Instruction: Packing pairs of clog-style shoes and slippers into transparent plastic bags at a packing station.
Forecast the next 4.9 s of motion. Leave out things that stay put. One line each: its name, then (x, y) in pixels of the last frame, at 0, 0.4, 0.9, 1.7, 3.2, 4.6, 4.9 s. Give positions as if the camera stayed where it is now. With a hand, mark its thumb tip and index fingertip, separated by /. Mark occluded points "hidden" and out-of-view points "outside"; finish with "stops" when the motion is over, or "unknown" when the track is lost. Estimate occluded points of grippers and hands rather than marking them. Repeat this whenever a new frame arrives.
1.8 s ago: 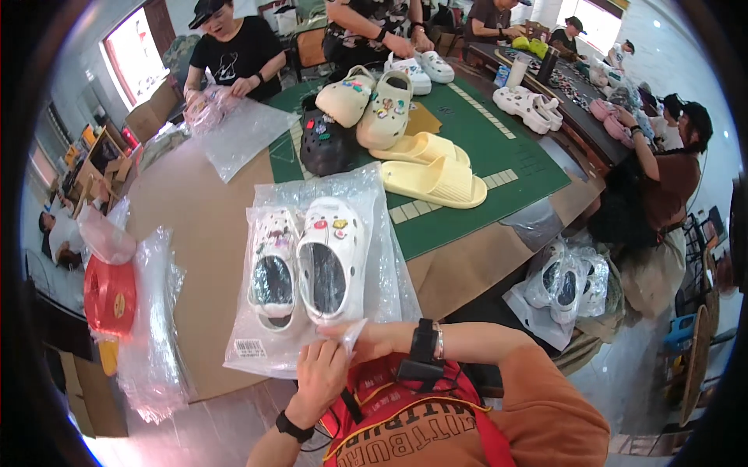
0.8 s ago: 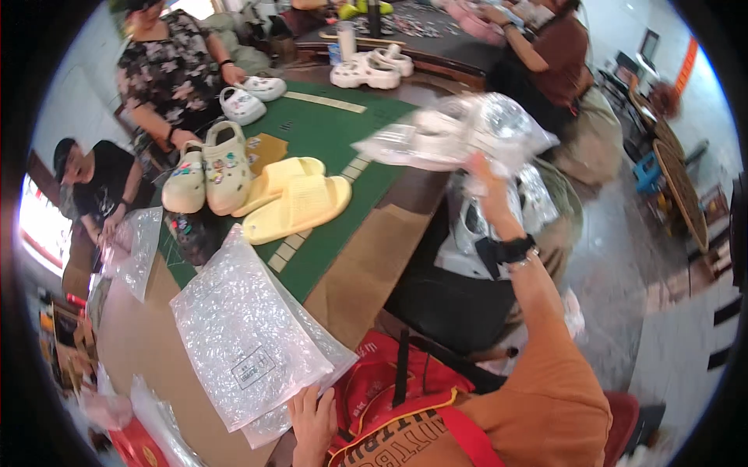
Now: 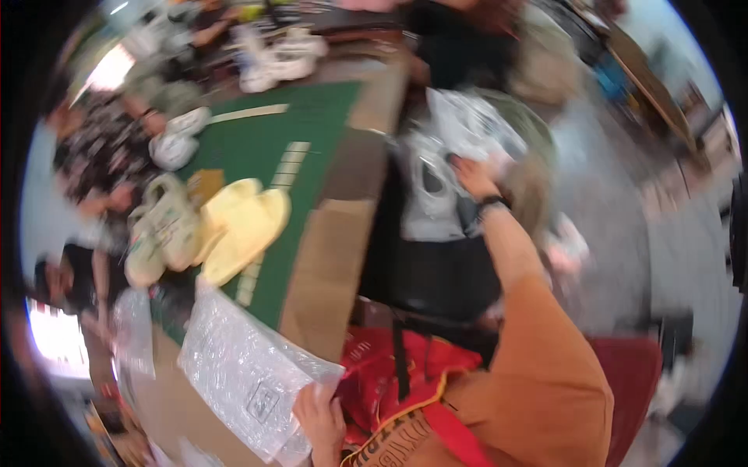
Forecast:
transparent plastic slipper bag: (248, 374) (237, 381) (243, 375) (240, 391) (240, 371) (228, 367) (228, 367)
white clog with charms: (276, 70) (276, 70) (276, 70) (276, 70) (276, 70) (262, 80) (254, 82)
left hand: (343, 404)/(334, 389) (300, 405)/(294, 401) (291, 404)/(292, 399) (297, 394)/(295, 391) (293, 372)/(284, 341) (293, 307)/(281, 275) (294, 307)/(282, 275)
right hand: (469, 160)/(458, 155) (341, 193)/(336, 195) (295, 393)/(286, 391) (293, 390)/(285, 382) (304, 348)/(295, 350) (299, 75)/(296, 60) (288, 83)/(287, 75)

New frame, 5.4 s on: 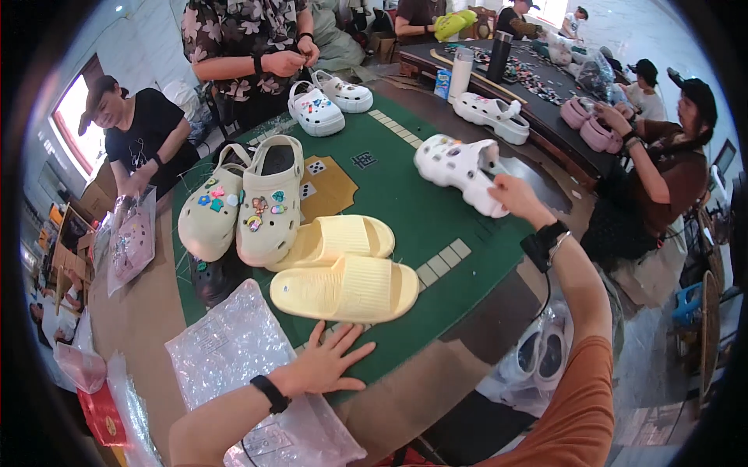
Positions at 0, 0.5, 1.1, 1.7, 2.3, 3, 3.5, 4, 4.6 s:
white clog with charms: (462, 173) (466, 166) (452, 150) stops
pair of beige clogs with charms: (243, 204) (243, 204) (243, 204) (255, 231) (258, 249) (412, 386) (403, 388) (401, 383) (362, 326)
pair of pale yellow slippers: (341, 269) (341, 269) (341, 269) (341, 269) (341, 269) (345, 268) (267, 201) (160, 259) (167, 266)
right hand: (489, 190)/(496, 193) (491, 162)/(502, 165) (275, 204)/(272, 161) (230, 219)/(249, 196) (249, 205)/(255, 209) (446, 381)/(456, 377) (419, 375)/(426, 363) (424, 388)/(423, 372) (411, 336)/(408, 325)

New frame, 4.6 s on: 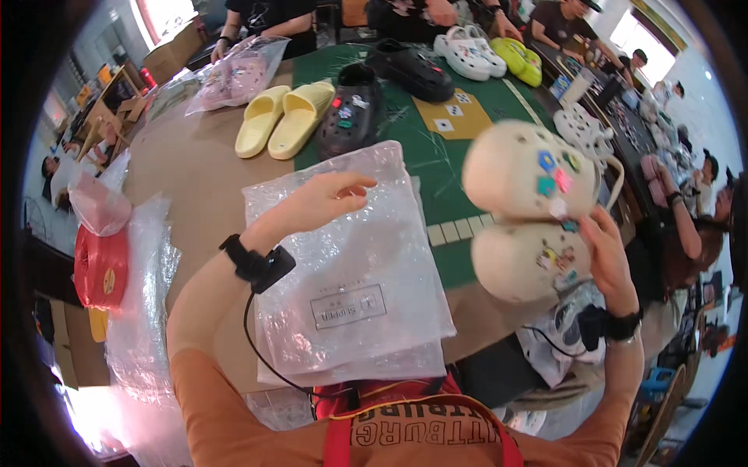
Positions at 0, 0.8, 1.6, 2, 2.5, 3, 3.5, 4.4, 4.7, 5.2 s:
transparent plastic slipper bag: (345, 263) (345, 263) (345, 263) (345, 263) (350, 255) (344, 247) (331, 247) (329, 257) (321, 210) (338, 246)
pair of beige clogs with charms: (535, 210) (295, 278) (296, 277) (292, 262) (293, 249) (229, 269) (220, 301) (212, 305) (296, 390) (349, 389)
left hand: (361, 203)/(371, 184) (222, 260)/(200, 219) (307, 305)/(288, 286) (307, 261)/(276, 246) (285, 235)/(281, 247) (213, 280)/(212, 282) (209, 308)/(194, 296) (194, 326)/(188, 321) (231, 405)/(225, 370) (318, 399)/(322, 378)
right hand: (583, 216)/(574, 213) (271, 288)/(283, 244) (435, 340)/(423, 316) (433, 338)/(426, 321) (424, 331)/(423, 324) (433, 313)/(435, 306) (420, 319)/(415, 317) (430, 317)/(412, 296) (410, 318)/(390, 295) (412, 340)/(396, 314)

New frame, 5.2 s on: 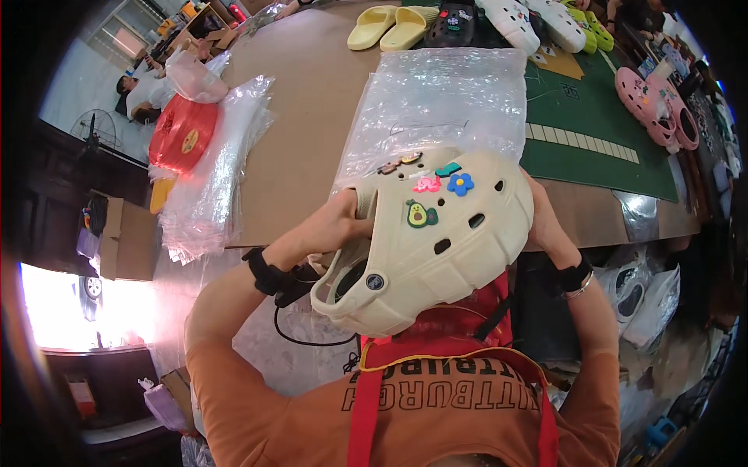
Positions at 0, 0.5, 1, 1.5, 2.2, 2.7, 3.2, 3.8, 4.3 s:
transparent plastic slipper bag: (438, 117) (476, 97) (477, 90) (457, 82) (443, 65) (429, 70) (410, 87) (399, 87) (399, 91)
pair of beige clogs with charms: (421, 233) (393, 211) (394, 202) (403, 203) (410, 182) (410, 173) (408, 177) (408, 179) (415, 182)
left hand: (386, 232)/(396, 216) (378, 208)/(379, 184) (381, 194)/(367, 186) (389, 202)/(370, 204) (401, 181)/(389, 174) (403, 171)/(385, 175) (346, 146)/(349, 131) (349, 139)/(349, 138) (351, 160)/(349, 150)
right hand: (496, 197)/(487, 165) (508, 193)/(494, 160) (499, 207)/(485, 175) (505, 189)/(493, 160) (495, 196)/(497, 181) (477, 224)/(488, 193) (493, 184)/(498, 159) (480, 156)/(481, 151) (490, 195)/(502, 176)

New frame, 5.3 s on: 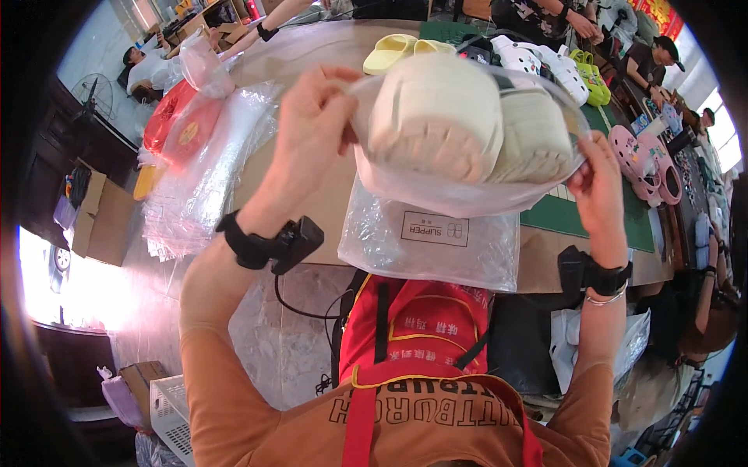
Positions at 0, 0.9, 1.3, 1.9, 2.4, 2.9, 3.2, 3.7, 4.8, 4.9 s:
transparent plastic slipper bag: (462, 146) (405, 115) (401, 188) (407, 193) (418, 191) (423, 185) (432, 185) (443, 190) (512, 185) (522, 186)
pair of beige clogs with charms: (467, 123) (422, 115) (412, 171) (413, 170) (418, 167) (422, 166) (425, 164) (426, 164) (474, 145) (481, 143)
left hand: (354, 102)/(361, 85) (283, 110)/(293, 105) (314, 240)/(320, 225) (397, 287)/(415, 266) (415, 265)/(428, 244) (416, 263)/(423, 252) (380, 268)/(386, 258) (306, 239)/(296, 206) (348, 90)/(358, 81) (355, 82)/(365, 72)
right hand: (582, 135)/(579, 143) (550, 142)/(549, 143) (466, 279)/(472, 272) (468, 286)/(473, 277) (483, 280)/(489, 277) (484, 280)/(491, 274) (498, 270)/(497, 263) (491, 268)/(495, 239) (493, 222)/(481, 215) (499, 225)/(486, 217)

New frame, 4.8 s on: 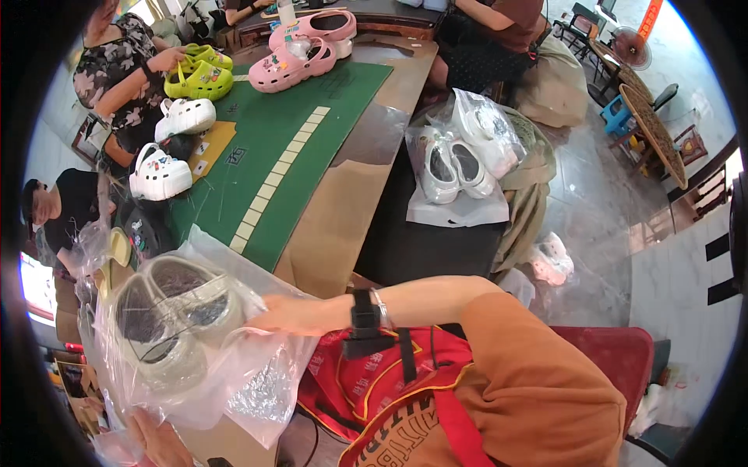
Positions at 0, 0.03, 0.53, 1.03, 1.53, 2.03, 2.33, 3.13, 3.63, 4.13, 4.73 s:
transparent plastic slipper bag: (193, 339) (190, 335) (233, 270) (347, 85) (502, 60) (519, 130) (525, 139) (459, 105) hidden hidden hidden
pair of beige clogs with charms: (178, 321) (174, 318) (250, 252) (362, 80) (508, 63) (528, 143) (530, 148) hidden hidden hidden hidden
pair of lime green clogs: (199, 74) (199, 74) (199, 74) (199, 74) (199, 74) (199, 74) (199, 74) (199, 74) (199, 74) (219, 130) (237, 181)
left hand: (134, 413)/(130, 394) (129, 411)/(123, 392) (284, 380)/(278, 361) (281, 252)/(221, 173) (271, 277)/(250, 241) (293, 288)/(289, 270) (307, 286)/(303, 270) (307, 366)/(273, 332) (253, 358)/(223, 326) (254, 335)/(221, 306) (252, 329)/(215, 301)
right hand: (247, 328)/(243, 331) (249, 323)/(245, 326) (355, 257)/(323, 292) (436, 161)/(405, 146) (514, 87)/(504, 78) (504, 117)/(501, 116) (508, 131)/(508, 129) (308, 159)/(296, 159) (183, 132)/(182, 120) (198, 118)/(198, 114) (200, 172)/(185, 180)

